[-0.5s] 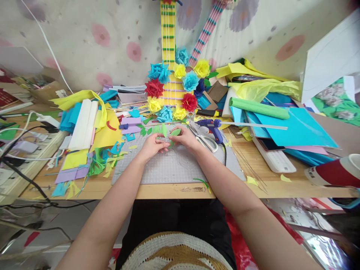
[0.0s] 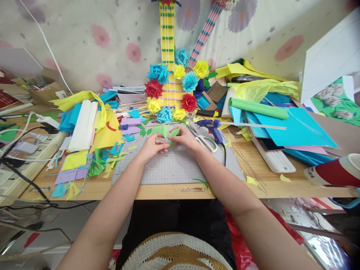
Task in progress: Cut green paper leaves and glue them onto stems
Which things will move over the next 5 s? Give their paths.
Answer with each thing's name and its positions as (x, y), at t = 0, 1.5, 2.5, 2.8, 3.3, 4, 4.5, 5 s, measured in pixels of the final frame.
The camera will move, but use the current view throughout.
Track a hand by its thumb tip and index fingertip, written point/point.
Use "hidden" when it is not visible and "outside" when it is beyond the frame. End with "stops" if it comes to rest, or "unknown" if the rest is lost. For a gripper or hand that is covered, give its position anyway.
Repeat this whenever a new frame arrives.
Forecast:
green paper leaf: (175, 133) (175, 131) (170, 128) (170, 128) (170, 128) (164, 124) stops
left hand: (171, 145)/(165, 138) (170, 141)/(163, 134) (166, 138)/(157, 130) (166, 138)/(157, 129) (167, 138)/(158, 129) (163, 136)/(153, 130) stops
right hand: (167, 138)/(171, 133) (168, 136)/(173, 131) (166, 144)/(170, 137) (165, 143)/(171, 136) (165, 142)/(172, 135) (177, 136)/(179, 136) (171, 140)/(175, 138) (172, 146)/(175, 142)

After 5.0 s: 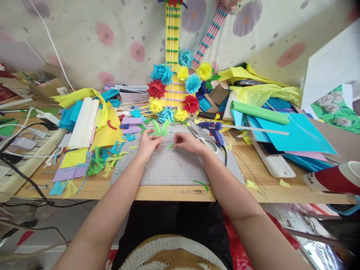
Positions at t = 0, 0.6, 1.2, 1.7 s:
green paper leaf: (165, 125) (171, 128) stops
green paper leaf: (172, 146) (178, 133) (177, 136) (176, 135)
left hand: (164, 138)/(155, 132) (170, 140)/(159, 133) stops
right hand: (173, 147)/(176, 144) (175, 134)/(178, 130) (168, 139)/(175, 128) (169, 139)/(175, 128)

